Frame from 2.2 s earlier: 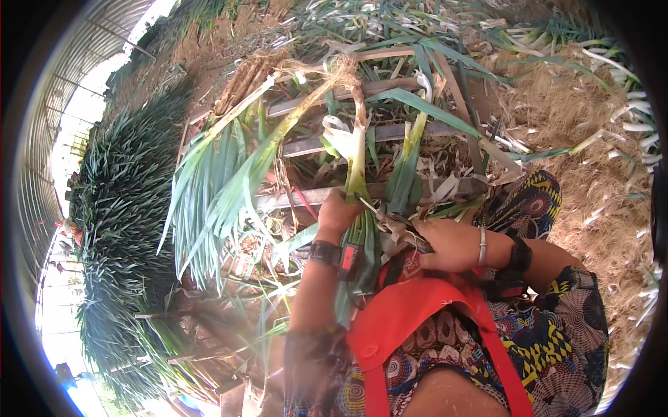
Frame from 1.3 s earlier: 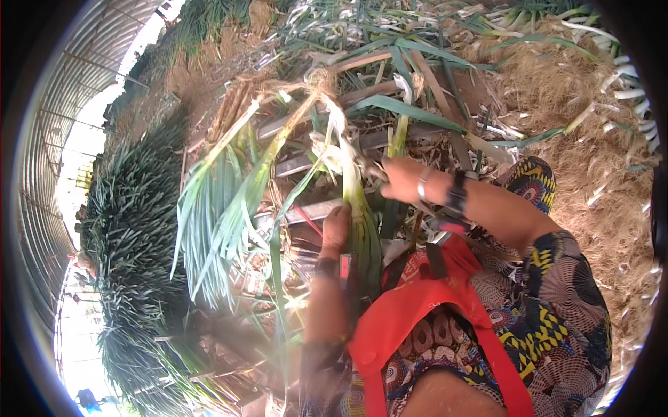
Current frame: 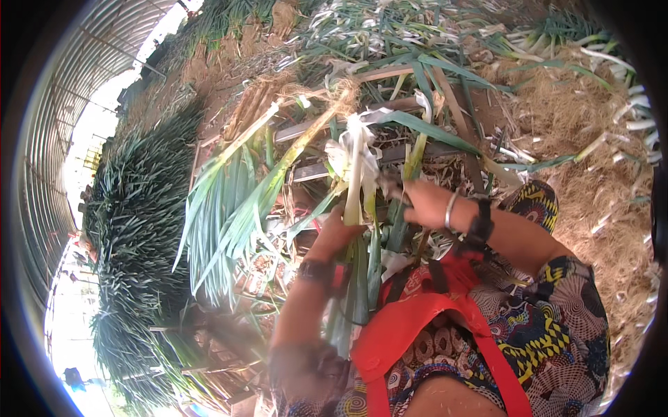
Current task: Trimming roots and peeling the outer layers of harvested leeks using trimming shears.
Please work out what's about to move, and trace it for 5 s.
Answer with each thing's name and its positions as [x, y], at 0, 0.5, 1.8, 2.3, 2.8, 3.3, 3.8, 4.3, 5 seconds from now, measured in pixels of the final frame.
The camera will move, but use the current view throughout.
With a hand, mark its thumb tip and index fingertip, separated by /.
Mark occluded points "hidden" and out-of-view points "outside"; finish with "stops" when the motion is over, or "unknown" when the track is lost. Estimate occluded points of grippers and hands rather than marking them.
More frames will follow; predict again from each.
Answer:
metal trimming tool: [391, 189] [424, 180] [382, 226] [383, 197] [366, 132] [376, 146] [389, 175] [398, 204] [421, 186]
leek with white stalk: [353, 206] [385, 235] [366, 203] [366, 203] [366, 203] [366, 203] [363, 202] [362, 197] [354, 238]
leek with yellowish outer skin: [280, 170] [280, 170] [334, 196] [341, 186] [344, 177] [318, 181] [349, 192] [349, 194] [345, 242]
left hand: [365, 229]/[347, 209] [378, 252]/[374, 248] [351, 205]/[341, 207] [337, 203]/[328, 202] [362, 208]/[342, 201] [330, 202]/[327, 198] [362, 218]/[346, 209] [365, 214]/[347, 204] [345, 276]/[338, 253]
right hand: [407, 210]/[403, 189] [440, 199]/[441, 176] [408, 255]/[410, 229] [398, 225]/[403, 205] [375, 156]/[382, 154] [390, 174]/[395, 169] [404, 200]/[409, 194] [416, 231]/[420, 215] [393, 143]/[392, 155]

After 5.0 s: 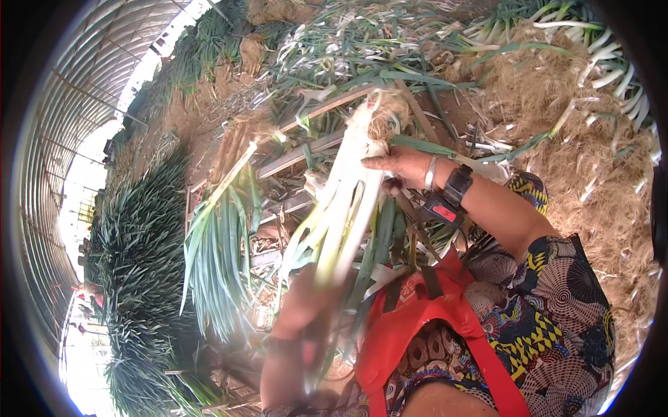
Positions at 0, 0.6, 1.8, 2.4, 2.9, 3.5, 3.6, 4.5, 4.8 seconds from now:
leek with white stalk: [345, 255] [347, 286] [328, 287] [331, 282] [337, 280] [345, 284] [338, 281] [376, 282] [403, 214]
leek with yellowish outer skin: [328, 255] [320, 286] [306, 289] [314, 284] [318, 279] [327, 282] [321, 281] [370, 269] [407, 201]
loose outer leek leaves: hidden [426, 151] [395, 185] [324, 149] stops
left hand: [341, 291]/[332, 272] [331, 333]/[334, 296] [326, 324]/[320, 304] [321, 318]/[310, 307] [327, 316]/[320, 300] [331, 319]/[321, 306] [331, 318]/[323, 306] [331, 294]/[328, 271] [377, 199]/[373, 163]
right hand: [365, 161]/[367, 172] [419, 113]/[425, 112] [377, 187]/[374, 174] [324, 181]/[309, 172] [346, 113]/[342, 108] [382, 94]/[393, 90] [366, 140]/[378, 136] [437, 254]/[437, 237] [451, 257]/[446, 245]

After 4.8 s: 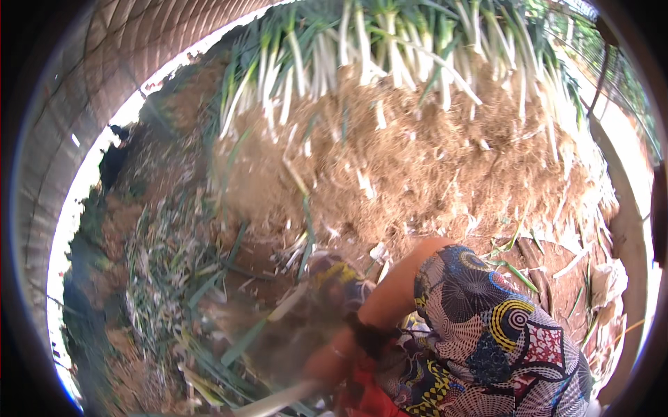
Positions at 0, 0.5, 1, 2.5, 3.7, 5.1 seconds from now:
leek with white stalk: [280, 401] [345, 28] hidden hidden hidden hidden
leek with yellowish outer skin: [263, 403] [360, 7] hidden hidden hidden hidden
loose outer leek leaves: [225, 386] [225, 386] [225, 386] [242, 381] hidden hidden
left hand: outside/[221, 411] [233, 391]/[200, 382] [277, 416]/[244, 415] [265, 396]/[252, 416] outside outside
right hand: [328, 391]/[319, 388] [387, 94]/[399, 87] [318, 116]/[310, 112] [208, 374]/[205, 342] [229, 390]/[213, 382] [227, 391]/[216, 385]

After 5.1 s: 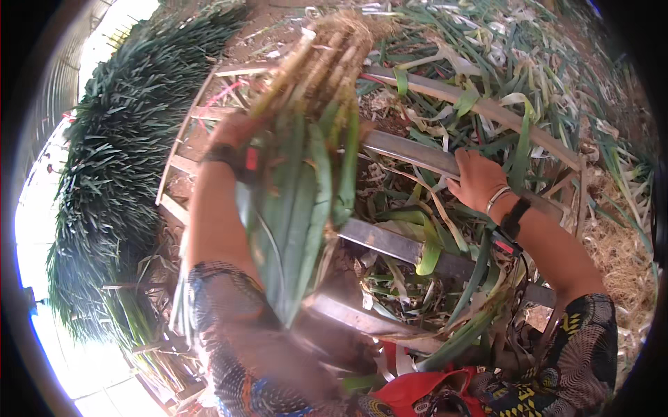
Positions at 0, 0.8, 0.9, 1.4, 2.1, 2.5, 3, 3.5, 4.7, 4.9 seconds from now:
metal trimming tool: hidden [515, 328] [512, 335] [487, 308] [465, 392] [476, 369] [481, 343] [501, 281] [475, 308] [504, 270]
bunch of unpeeled leeks: [292, 156] [334, 189] [344, 198] [308, 227] stops
leek with long pale stalk: [261, 109] [287, 169] [304, 180] [405, 371] [447, 345] [440, 344] [450, 343] [450, 343] [428, 341] [430, 347]
left hand: [273, 119]/[251, 121] [295, 181]/[281, 169] [283, 199]/[271, 187] [364, 339]/[353, 319] [434, 316]/[428, 300] [417, 306]/[411, 289] [429, 337]/[414, 318] [427, 339]/[413, 313] [403, 327]/[398, 308] [403, 333]/[399, 314]
right hand: [454, 181]/[461, 158] [519, 344]/[528, 325] [508, 356]/[521, 335] [474, 329]/[506, 302] [468, 416]/[479, 392] [475, 395]/[486, 372] [475, 368]/[484, 347] [489, 316]/[500, 301] [471, 340]/[482, 323] [486, 308]/[496, 294]

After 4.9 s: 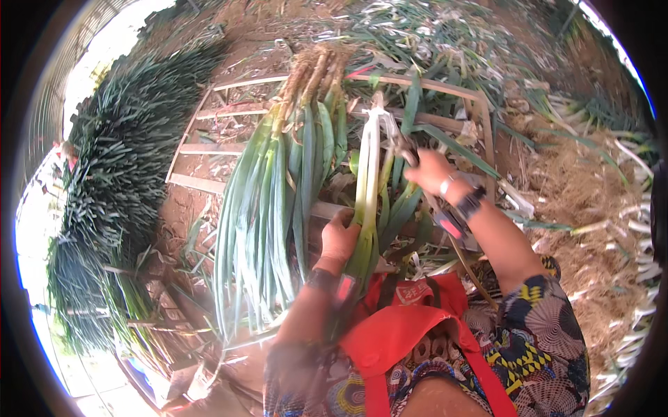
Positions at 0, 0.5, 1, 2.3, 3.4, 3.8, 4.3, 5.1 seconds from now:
metal trimming tool: [405, 149] [444, 184] [459, 189] [402, 208] [407, 133] [403, 184] [418, 200] [422, 181]
leek with brownish root end: hidden hidden hidden [363, 181] [367, 172] [363, 173] [330, 171] [388, 179]
left hand: [353, 225]/[349, 214] [393, 232]/[376, 201] [274, 138]/[265, 140] [354, 196]/[343, 189] [365, 200]/[353, 189] [365, 191]/[352, 183] [347, 188]/[342, 187] [382, 199]/[374, 193]
right hand: [404, 180]/[412, 173] [442, 204]/[450, 190] [452, 212]/[471, 184] [414, 239]/[417, 218] [406, 164]/[419, 158] [414, 203]/[419, 190] [427, 223]/[433, 205] [429, 212]/[434, 193]

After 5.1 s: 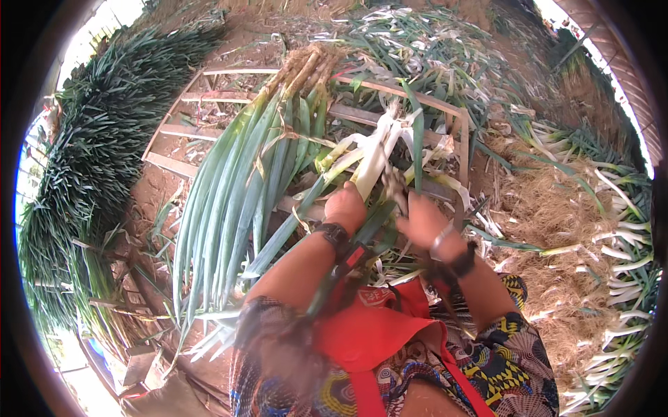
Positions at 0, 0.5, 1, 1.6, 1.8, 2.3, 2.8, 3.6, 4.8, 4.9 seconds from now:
leek with long pale stalk: hidden hidden [339, 227] [318, 297] [315, 295] [283, 256] [287, 250] [338, 269] hidden hidden
leek with brownish root end: [362, 182] [362, 184] [329, 209] [304, 283] [301, 283] [275, 252] [281, 247] [322, 261] hidden hidden
strips of leek skin and leaves: hidden hidden hidden [405, 209] [394, 154] [399, 254] hidden hidden hidden hidden
left hand: [354, 201]/[347, 194] [356, 203]/[346, 191] [331, 248]/[327, 222] [299, 329]/[308, 290] [295, 326]/[301, 293] [281, 291]/[282, 267] [290, 281]/[286, 259] [307, 307]/[304, 287] [466, 194]/[469, 144] [469, 197]/[472, 149]
right hand: [398, 219]/[405, 201] [401, 219]/[413, 205] [424, 180]/[439, 154] [402, 187]/[398, 169] [461, 115]/[463, 113] [427, 247]/[420, 244] [380, 119]/[380, 110] [441, 171]/[440, 130] unknown

